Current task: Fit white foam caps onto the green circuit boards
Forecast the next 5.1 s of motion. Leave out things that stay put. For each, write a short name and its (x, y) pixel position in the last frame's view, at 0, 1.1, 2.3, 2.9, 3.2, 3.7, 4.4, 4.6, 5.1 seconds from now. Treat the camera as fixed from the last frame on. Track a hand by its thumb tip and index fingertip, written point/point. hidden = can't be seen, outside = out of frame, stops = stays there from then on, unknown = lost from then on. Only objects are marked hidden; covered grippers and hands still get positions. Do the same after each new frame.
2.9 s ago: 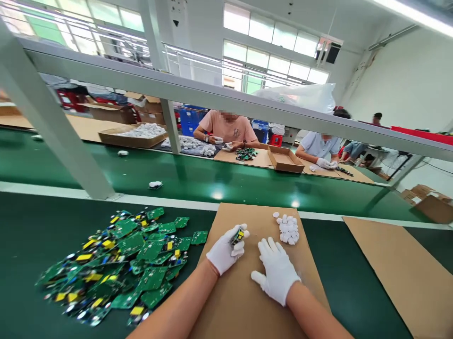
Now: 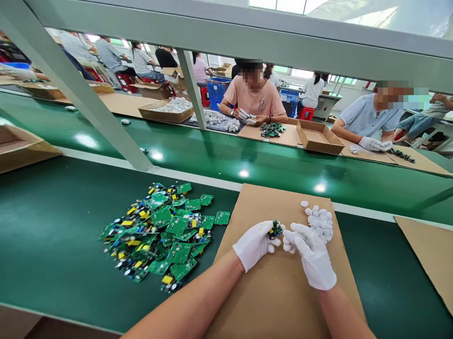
green circuit board: (276, 230) (277, 226) (276, 234) (284, 235) (281, 234) (282, 239) stops
left hand: (273, 221)/(281, 226) (282, 233)/(282, 221) (287, 237)/(285, 240) (284, 235)/(289, 240) (282, 233)/(287, 238) (287, 237)/(289, 241) (283, 239)/(290, 235) (282, 240)/(290, 237) (285, 242)/(291, 237)
right hand: (296, 235)/(292, 229) (289, 238)/(286, 230) (281, 242)/(276, 234) (281, 240)/(279, 225) (281, 245)/(282, 223) (279, 250)/(274, 229) (291, 234)/(283, 222) (288, 237)/(282, 223) (285, 238)/(282, 222)

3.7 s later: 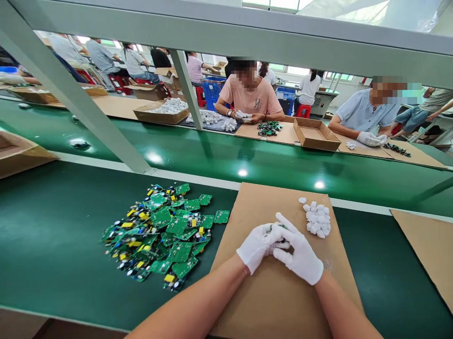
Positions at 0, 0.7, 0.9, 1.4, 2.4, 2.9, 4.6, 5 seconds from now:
green circuit board: (279, 234) (282, 236) (282, 236) (282, 234) (284, 230) (282, 227) (250, 179) (250, 179)
green circuit board: (222, 217) (222, 217) (222, 217) (222, 217) (222, 217) (222, 217) (227, 214) (270, 221)
white foam cap: hidden hidden hidden hidden hidden (281, 230) (249, 176) (249, 176)
left hand: (285, 233)/(287, 236) (281, 235)/(288, 231) (281, 236)/(288, 232) (283, 238)/(289, 233) (282, 231)/(288, 236) (280, 226)/(278, 220) (228, 219)/(233, 207) (268, 209)/(275, 209)
right hand: (278, 246)/(272, 225) (289, 230)/(282, 218) (286, 233)/(280, 219) (283, 233)/(280, 218) (283, 232)/(276, 223) unknown

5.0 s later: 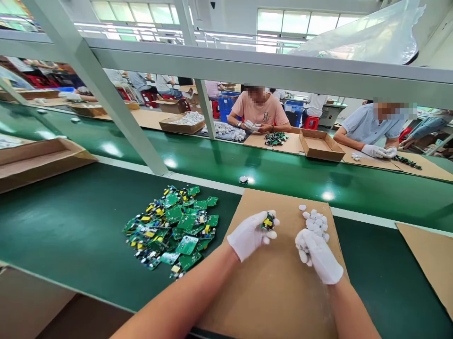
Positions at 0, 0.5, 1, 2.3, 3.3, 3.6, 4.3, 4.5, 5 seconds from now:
green circuit board: (268, 222) (262, 219) (249, 209) (272, 225) (272, 231) (269, 232) (275, 229) (274, 229) (279, 234)
left hand: (266, 212)/(273, 212) (261, 213)/(266, 215) (248, 206)/(253, 203) (275, 231)/(280, 226) (277, 231)/(283, 232) (283, 237)/(282, 240) (277, 230)/(280, 241) (279, 233)/(279, 243) (276, 230)/(280, 241)
right hand: (301, 234)/(298, 247) (270, 260)/(267, 234) (255, 273)/(256, 241) (283, 236)/(282, 232) (284, 238)/(278, 229) (281, 241)/(274, 233) (279, 241)/(274, 233) (278, 243)/(278, 224) (274, 244)/(275, 226)

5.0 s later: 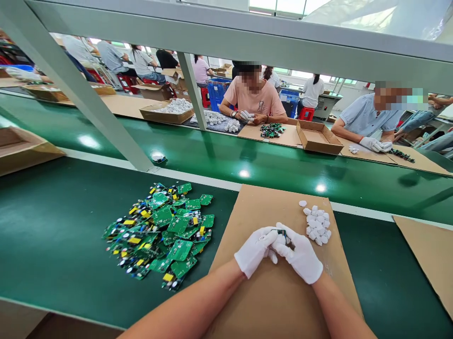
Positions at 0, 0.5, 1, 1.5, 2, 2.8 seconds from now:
left hand: (279, 232)/(284, 242) (280, 233)/(286, 235) (280, 237)/(282, 239) (285, 241)/(292, 237) (283, 235)/(285, 242) (281, 232)/(286, 242)
right hand: (276, 245)/(276, 224) (286, 233)/(277, 223) (282, 236)/(276, 224) (288, 231)/(279, 221) (283, 233)/(274, 226) (282, 237)/(274, 225)

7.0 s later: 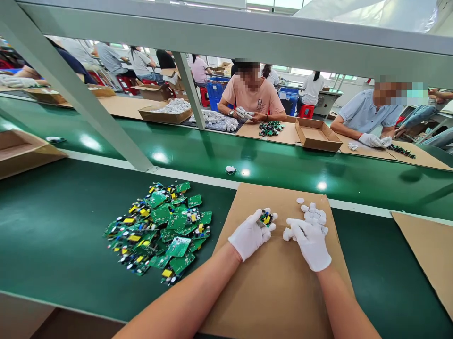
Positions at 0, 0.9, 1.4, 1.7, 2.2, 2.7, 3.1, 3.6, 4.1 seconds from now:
green circuit board: (266, 218) (257, 210) (263, 212) (265, 215) (270, 221) (271, 224) (271, 227) (276, 230) (275, 226)
left hand: (263, 210)/(269, 210) (253, 204)/(259, 202) (258, 207)/(263, 201) (265, 212)/(268, 206) (275, 225)/(275, 209) (280, 233)/(281, 218) (282, 236)/(282, 228) (283, 238)/(285, 219) (281, 229)/(287, 223)
right hand: (293, 224)/(286, 219) (267, 271)/(272, 231) (268, 271)/(263, 235) (285, 244)/(282, 220) (294, 224)/(291, 224) (285, 236)/(284, 223) (285, 233)/(279, 228) (286, 232)/(286, 232) (285, 233)/(278, 228)

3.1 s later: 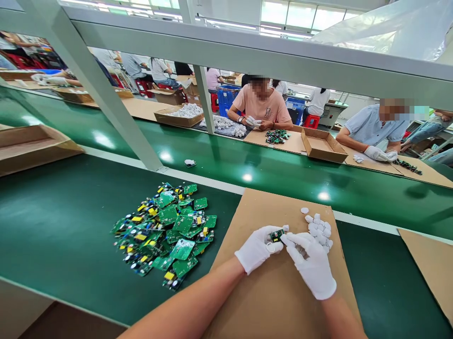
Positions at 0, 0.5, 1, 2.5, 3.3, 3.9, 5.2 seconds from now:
green circuit board: (277, 236) (280, 239) (280, 235) (285, 242) (282, 243) (286, 237) (287, 240)
white foam cap: hidden hidden (287, 239) (284, 247) (284, 249) hidden (287, 244)
left hand: (288, 246)/(287, 238) (288, 248)/(290, 229) (287, 239)/(292, 233) (291, 244)/(288, 255) (293, 255)/(295, 246) (290, 241)/(293, 248) (290, 241)/(293, 248)
right hand: (290, 244)/(284, 238) (291, 242)/(291, 243) (290, 243)/(283, 238) (281, 254)/(279, 232) (290, 239)/(282, 229) (288, 239)/(282, 227) (281, 249)/(282, 230)

